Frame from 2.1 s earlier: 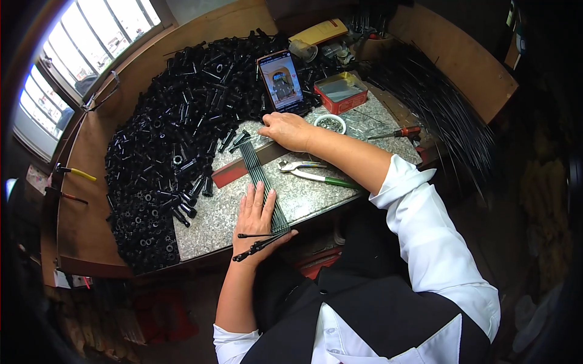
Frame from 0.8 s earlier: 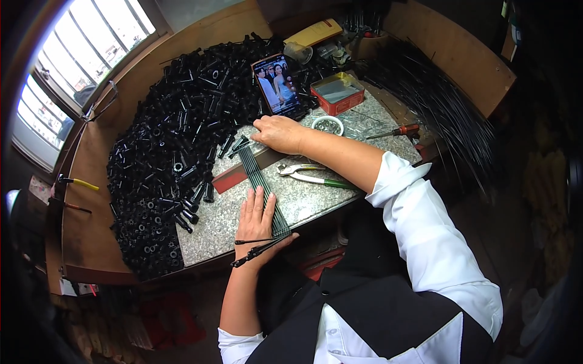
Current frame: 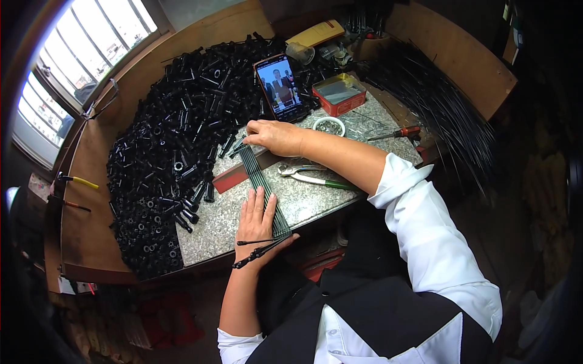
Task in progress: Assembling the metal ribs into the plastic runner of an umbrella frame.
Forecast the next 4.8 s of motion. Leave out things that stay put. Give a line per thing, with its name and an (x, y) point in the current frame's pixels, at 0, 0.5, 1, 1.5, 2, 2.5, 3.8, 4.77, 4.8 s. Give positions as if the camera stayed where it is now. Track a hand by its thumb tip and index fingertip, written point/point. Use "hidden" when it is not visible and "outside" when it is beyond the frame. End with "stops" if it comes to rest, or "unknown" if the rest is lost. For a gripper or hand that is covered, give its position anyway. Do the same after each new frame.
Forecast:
bundle of black umbrella ribs: (271, 208) (269, 207) (268, 211) (266, 216) (264, 233) (262, 237) (262, 243) (182, 169) (177, 170)
thin silver wire: hidden hidden hidden hidden (283, 216) (268, 223) (231, 266) hidden hidden
right hand: (256, 144)/(248, 143) (349, 89)/(345, 86) (351, 91)/(347, 87) (332, 118)/(323, 111) (324, 213)/(293, 211) (317, 212)/(280, 213) (284, 262)/(248, 241) unknown

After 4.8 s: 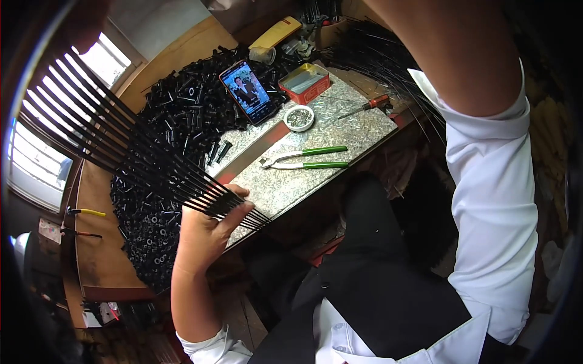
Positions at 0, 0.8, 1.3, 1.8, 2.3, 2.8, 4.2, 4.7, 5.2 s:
bundle of black umbrella ribs: (150, 162) (268, 215) (288, 134) (281, 220) (292, 213) (293, 230) (292, 238) (289, 237) (285, 233)
thin silver wire: hidden (329, 200) (312, 203) (295, 205) hidden hidden hidden hidden hidden
small black plastic tube: hidden hidden hidden hidden hidden hidden (233, 188) (239, 201) (242, 200)
left hand: (250, 208)/(243, 194) (225, 227)/(234, 219) (303, 244)/(310, 234) (239, 204)/(203, 175) (283, 206)/(261, 174) (186, 196)/(177, 194) (232, 190)/(227, 177) (234, 203)/(233, 189) (236, 203)/(237, 188)
right hand: (67, 66)/(91, 38) (281, 201)/(264, 203) (267, 181)/(273, 187) (282, 245)/(291, 232) (282, 221)/(273, 223) (273, 211)/(277, 215) (269, 223)/(275, 226) (269, 220)/(273, 227) (266, 219)/(272, 225)

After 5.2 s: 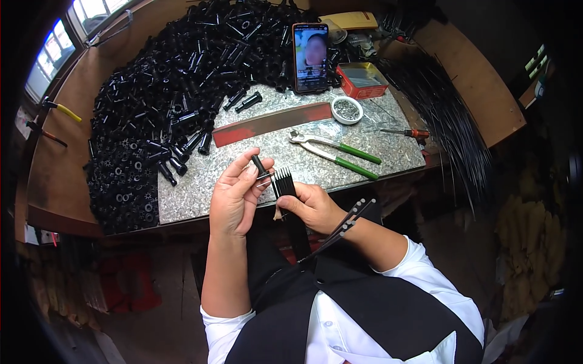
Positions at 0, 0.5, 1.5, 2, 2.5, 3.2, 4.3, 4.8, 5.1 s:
small black plastic tube: (260, 167) (263, 169) (263, 173) (267, 177) (263, 172) (264, 175) (267, 172) (273, 168) (276, 166)
black plastic umbrella runner: (249, 102) (249, 102) (249, 102) (249, 102) (249, 102) (249, 102) (241, 106) (255, 113) (267, 134)
left hand: (252, 168)/(257, 151) (257, 170)/(262, 152) (270, 187)/(267, 171) (268, 193)/(273, 176) (261, 187)/(272, 177) (258, 187)/(276, 175) (263, 182)/(281, 167) (266, 179)/(286, 164) (270, 179)/(290, 165)
right hand: (279, 200)/(279, 208) (278, 201)/(277, 206) (278, 210)/(275, 202) (281, 209)/(281, 211) (277, 208)/(281, 210) (280, 203)/(283, 216) (250, 106)/(248, 104) (256, 112)/(243, 92) (273, 131)/(254, 109)

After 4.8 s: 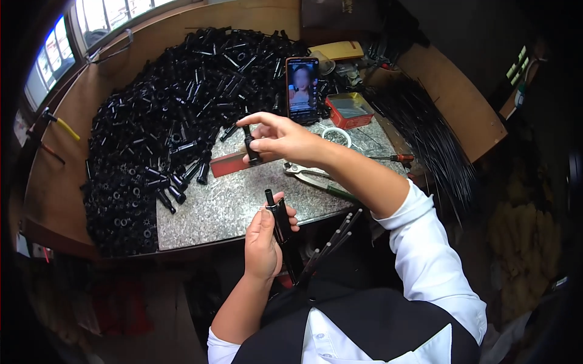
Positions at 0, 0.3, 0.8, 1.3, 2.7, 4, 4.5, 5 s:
bundle of black umbrella ribs: (290, 250) (290, 249) (290, 249) (292, 250) (292, 251) (242, 260) (238, 264) (250, 263)
black plastic umbrella runner: (251, 147) (263, 169) (264, 171) (270, 182) (274, 193) (222, 214) (213, 226) (228, 233)
left hand: (263, 209)/(281, 194) (267, 208)/(285, 195) (270, 210)/(286, 195) (272, 210)/(291, 202) (270, 214)/(288, 203) (222, 231)/(240, 209) (216, 245)/(231, 213) (228, 247)/(240, 216)
right hand: (252, 146)/(240, 126) (271, 164)/(252, 143) (266, 170)/(256, 145) (273, 185)/(264, 159) (284, 225)/(281, 210) (247, 237)/(250, 250) (245, 251)/(248, 260) (254, 251)/(258, 259)

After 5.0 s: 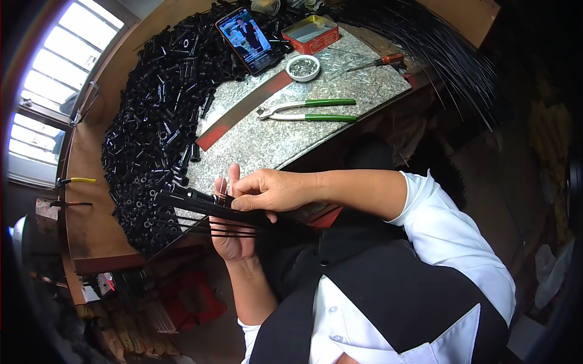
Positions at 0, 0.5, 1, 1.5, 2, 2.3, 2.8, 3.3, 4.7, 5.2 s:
bundle of black umbrella ribs: (239, 218) (222, 214) (201, 220) (200, 222) (204, 223) (197, 222) (190, 229) (194, 234) (206, 230) (208, 235)
black plastic umbrella runner: (199, 197) (189, 195) (180, 203) (178, 213) (182, 215) (174, 208) (171, 222) (175, 232) (184, 230) (191, 236)
green-handled pincers: (305, 111) (305, 111) (305, 111) (305, 111) (305, 111) (305, 111) (305, 111) (305, 111) (285, 105) (258, 167)
left hand: (214, 210)/(220, 178) (198, 211)/(199, 188) (199, 213)/(193, 207) (195, 216)/(188, 212) (193, 223)/(189, 206) (204, 205)/(168, 208) (194, 219)/(180, 213) (199, 221)/(185, 219) (208, 210)/(208, 217) (228, 234)/(204, 213)
right hand: (233, 206)/(246, 213) (221, 209)/(236, 208) (209, 215)/(219, 209) (209, 225)/(229, 215) (212, 224)/(227, 218) (202, 214)/(218, 208) (208, 227)/(217, 222) (210, 230)/(214, 216) (308, 120)/(316, 109) (286, 169)/(290, 154)

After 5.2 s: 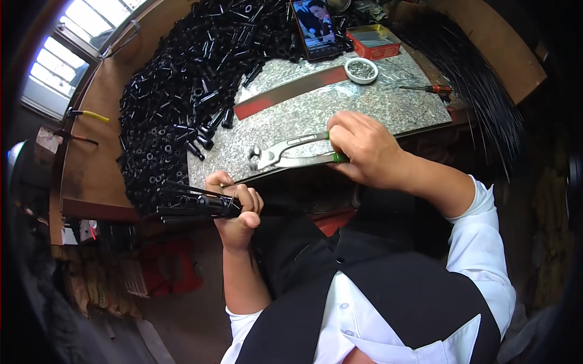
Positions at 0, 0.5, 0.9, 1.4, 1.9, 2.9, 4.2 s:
bundle of black umbrella ribs: (232, 207) (237, 199) (235, 200) (235, 201) (241, 201) (253, 196) (256, 203)
black plastic umbrella runner: (213, 204) (211, 192) (211, 193) (212, 195) (220, 193) (240, 185) (243, 195)
green-handled pincers: (314, 150) (301, 153) (310, 169) (312, 201) (318, 197) (328, 176) (332, 188)
left hand: (259, 212)/(231, 183) (265, 194)/(233, 171) (261, 203)/(246, 175) (255, 210)/(249, 185) (267, 217)/(262, 186) (283, 216)/(275, 193) (297, 206)/(261, 192)
right hand: (330, 161)/(341, 147) (318, 147)/(319, 137) (331, 165)/(330, 154) (331, 216)/(325, 192) (339, 212)/(334, 186) (342, 189)/(334, 168) (354, 187)/(351, 170)

